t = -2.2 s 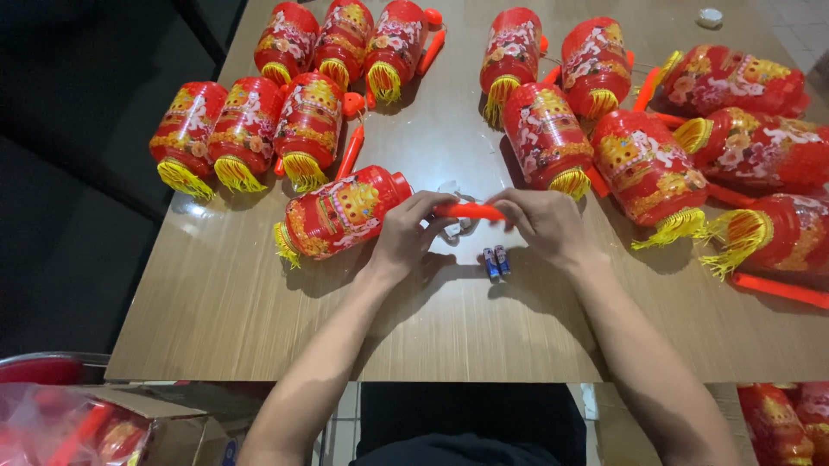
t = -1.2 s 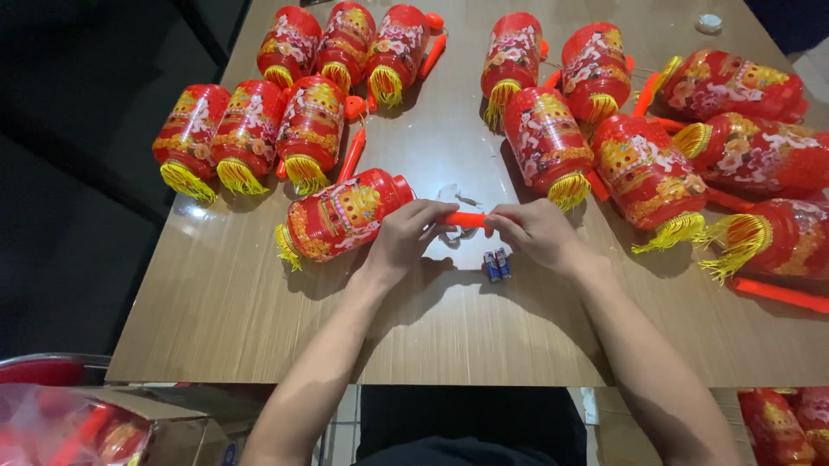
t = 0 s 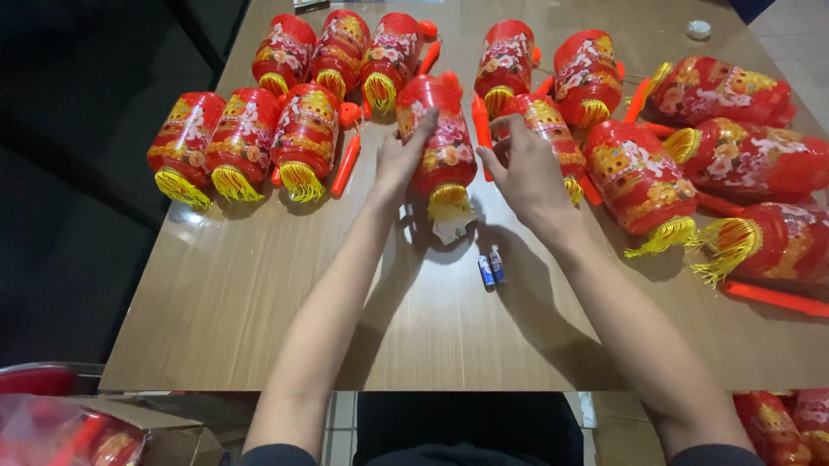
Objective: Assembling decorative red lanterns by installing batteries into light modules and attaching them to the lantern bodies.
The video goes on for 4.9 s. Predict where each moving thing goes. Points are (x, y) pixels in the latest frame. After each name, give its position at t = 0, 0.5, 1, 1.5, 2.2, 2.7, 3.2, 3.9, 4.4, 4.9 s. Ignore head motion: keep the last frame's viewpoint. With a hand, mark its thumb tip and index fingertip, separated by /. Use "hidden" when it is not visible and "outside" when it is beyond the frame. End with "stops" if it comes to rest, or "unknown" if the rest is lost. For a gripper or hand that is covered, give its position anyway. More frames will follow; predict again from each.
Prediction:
red lantern with yellow tassel: (438, 136) (458, 140) (455, 140) (423, 275) stops
orange-red lantern handle stick: (482, 133) (492, 127) (491, 177) (487, 309) stops
red lantern with yellow tassel: (391, 56) (391, 56) (391, 56) (391, 56) (401, 111) (379, 217) (312, 434) (321, 462) (328, 457) (319, 450)
orange-red lantern handle stick: (429, 60) (429, 60) (429, 60) (429, 60) (468, 102) (466, 88) (396, 332) (422, 375) stops
crumpled white tissue: (452, 225) (452, 225) (452, 225) (452, 225) (452, 225) (452, 225) (452, 225) (452, 225) (453, 274) (367, 334)
left hand: (460, 112)/(425, 129) (468, 110)/(429, 128) (461, 99)/(431, 122) (432, 122)/(409, 71) (455, 131)/(421, 74) (432, 160)/(345, 105) (328, 343)/(306, 281) (375, 324)/(345, 281) (371, 326)/(342, 285) (341, 324)/(333, 291)
right hand: (477, 149)/(494, 130) (489, 145)/(495, 140) (487, 137)/(498, 130) (466, 106)/(462, 111) (485, 147)/(482, 134) (458, 118)/(479, 64) (405, 337)/(403, 267) (430, 336)/(433, 323) (450, 273)/(452, 257) (371, 340)/(365, 282)

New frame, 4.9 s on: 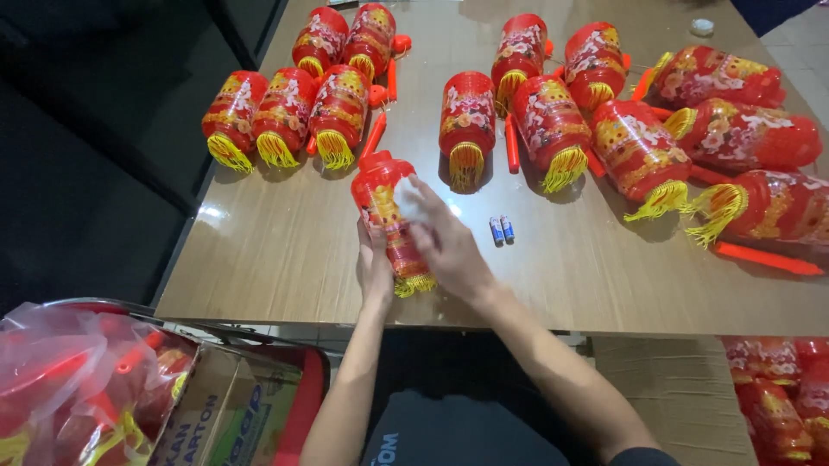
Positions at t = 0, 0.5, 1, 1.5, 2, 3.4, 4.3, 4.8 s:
red lantern with yellow tassel: (391, 216) (392, 219) (400, 211) (391, 219) (396, 220) (397, 215) (410, 244) (419, 239)
crumpled white tissue: (411, 199) (402, 198) (406, 227) (409, 208) (412, 188) hidden hidden (413, 178)
left hand: (381, 224)/(370, 211) (386, 221)/(383, 197) (371, 231)/(374, 211) (385, 218)/(386, 200) (407, 233)/(392, 210) (366, 226)/(381, 219) (427, 249)/(386, 204) (446, 254)/(401, 203)
right hand: (408, 225)/(405, 180) (400, 231)/(383, 185) (383, 274)/(368, 232) (429, 186)/(418, 161) (409, 197)/(416, 147) (436, 222)/(405, 228) (392, 190)/(390, 192) (414, 166)/(413, 187)

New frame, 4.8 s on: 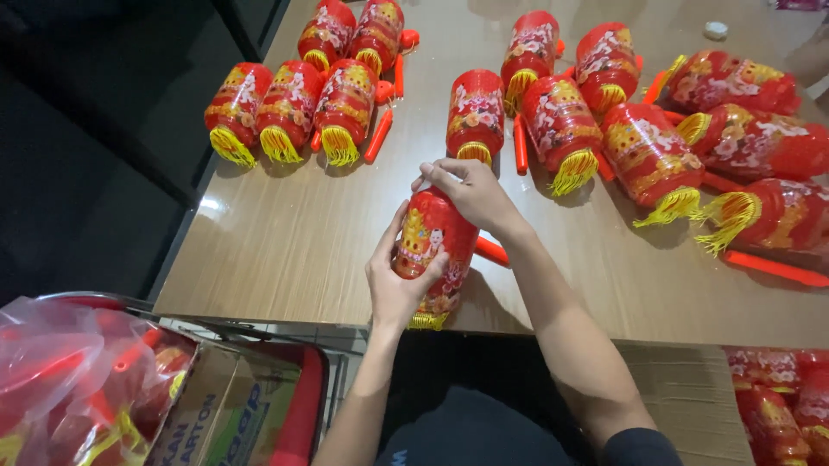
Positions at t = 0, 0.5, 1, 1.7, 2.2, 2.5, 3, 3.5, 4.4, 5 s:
red lantern with yellow tassel: (434, 249) (423, 248) (443, 255) (423, 234) (428, 221) (423, 222) (425, 216) (425, 226) (461, 265) (457, 239)
crumpled white tissue: (425, 181) (453, 186) hidden hidden (438, 230) (468, 263) (475, 271) (476, 255) (459, 193) hidden
left hand: (452, 257)/(407, 203) (436, 252)/(399, 202) (444, 256)/(421, 210) (402, 236)/(390, 206) (412, 228)/(406, 200) (384, 211)/(398, 202) (381, 193)/(422, 208) (380, 224)/(424, 222) (446, 233)/(427, 212) (422, 230)/(396, 202)
right hand: (421, 165)/(419, 188) (441, 182)/(439, 174) (452, 159)/(436, 177) (448, 226)/(439, 215) (406, 284)/(402, 244) (448, 276)/(463, 212) (458, 303)/(479, 266) (457, 292)/(473, 250) (446, 227)/(435, 191) (474, 228)/(488, 187)

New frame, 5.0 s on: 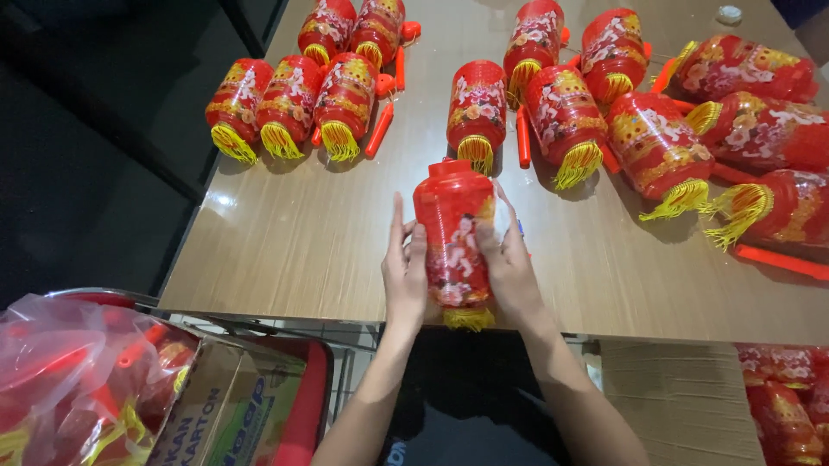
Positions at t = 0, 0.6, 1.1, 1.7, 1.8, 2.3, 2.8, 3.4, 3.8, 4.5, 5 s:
red lantern with yellow tassel: (456, 236) (430, 236) (430, 234) (425, 234) (418, 229) (411, 219) (447, 263) (447, 254) (442, 258) (433, 270) (436, 272)
crumpled white tissue: hidden hidden (469, 247) (474, 261) (474, 264) (474, 278) (444, 179) (449, 167) (503, 170) (450, 171) hidden
left hand: (421, 227)/(395, 198) (387, 224)/(413, 209) (445, 226)/(415, 200) (405, 230)/(410, 209) (399, 225)/(404, 211) (383, 232)/(384, 214) (464, 264)/(421, 215) (465, 267)/(411, 212) (433, 267)/(426, 213) (388, 243)/(426, 240) (390, 246)/(431, 246)
right hand: (472, 225)/(488, 182) (482, 237)/(444, 244) (439, 262)/(467, 196) (469, 262)/(435, 255) (476, 267)/(444, 247) (462, 293)/(485, 238) (414, 220)/(409, 169) (454, 175)/(431, 174) (537, 165)/(515, 144) (471, 160)/(448, 171) (467, 163)/(461, 207)

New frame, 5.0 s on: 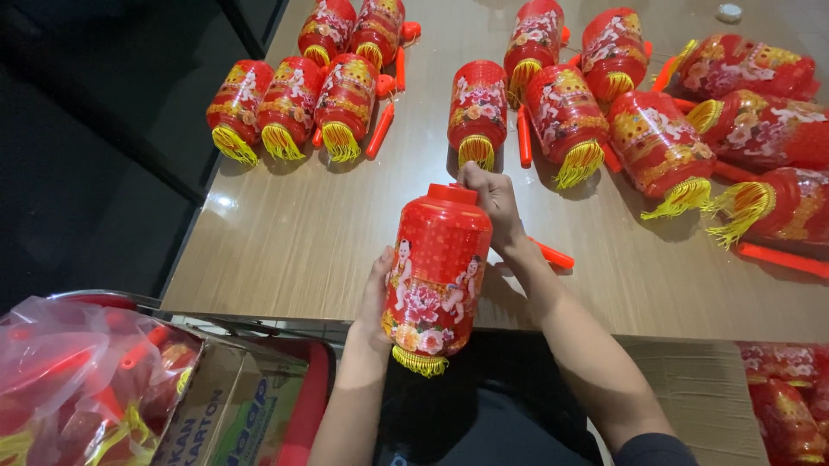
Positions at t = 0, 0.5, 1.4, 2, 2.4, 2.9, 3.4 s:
red lantern with yellow tassel: (438, 272) (436, 269) (423, 267) (425, 263) (406, 257) stops
orange-red lantern handle stick: (549, 254) (549, 254) (549, 254) (549, 254) (549, 254) (549, 254) (474, 238)
crumpled white tissue: hidden hidden (474, 168) (449, 173) (510, 165) (466, 235) (462, 243)
left hand: (392, 246)/(432, 246) (390, 243)/(433, 242) (374, 235)/(434, 232) (365, 238)/(419, 233) (345, 269)/(387, 261) (341, 274)/(383, 265) (336, 282)/(378, 272)
right hand: (468, 163)/(462, 207) (473, 163)/(452, 194) (495, 151)/(482, 145) (442, 226)/(445, 197) (531, 154)/(530, 135) (464, 223)/(446, 219) (461, 267)/(451, 228)

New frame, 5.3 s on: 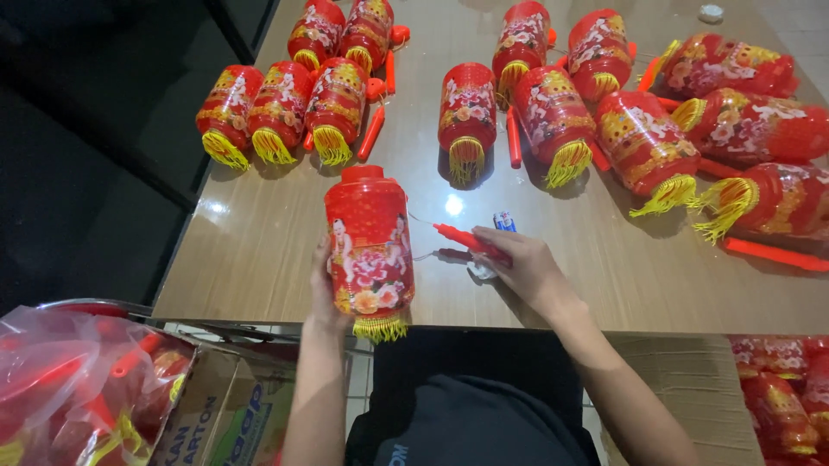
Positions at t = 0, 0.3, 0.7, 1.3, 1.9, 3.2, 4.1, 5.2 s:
red lantern with yellow tassel: (369, 249) (361, 238) (351, 247) stops
orange-red lantern handle stick: (471, 242) (477, 246) (484, 249) (457, 259) (472, 260) (469, 269) (473, 257) (473, 272)
crumpled white tissue: (482, 268) (482, 268) (482, 268) (471, 265) (560, 237) (521, 259) (520, 266) (509, 258)
left hand: (330, 237)/(367, 230) (385, 264)/(343, 196) (445, 255)/(444, 213) (463, 273)/(464, 257) (459, 274)/(458, 252) (453, 273)/(460, 255) (451, 263)/(455, 244) (454, 274)/(456, 262)
right hand: (480, 263)/(474, 238) (496, 265)/(495, 244) (498, 264)/(500, 243) (482, 269)/(471, 243) (543, 240)/(545, 237) (512, 258)/(520, 237) (503, 264)/(511, 241) (506, 262)/(498, 261)

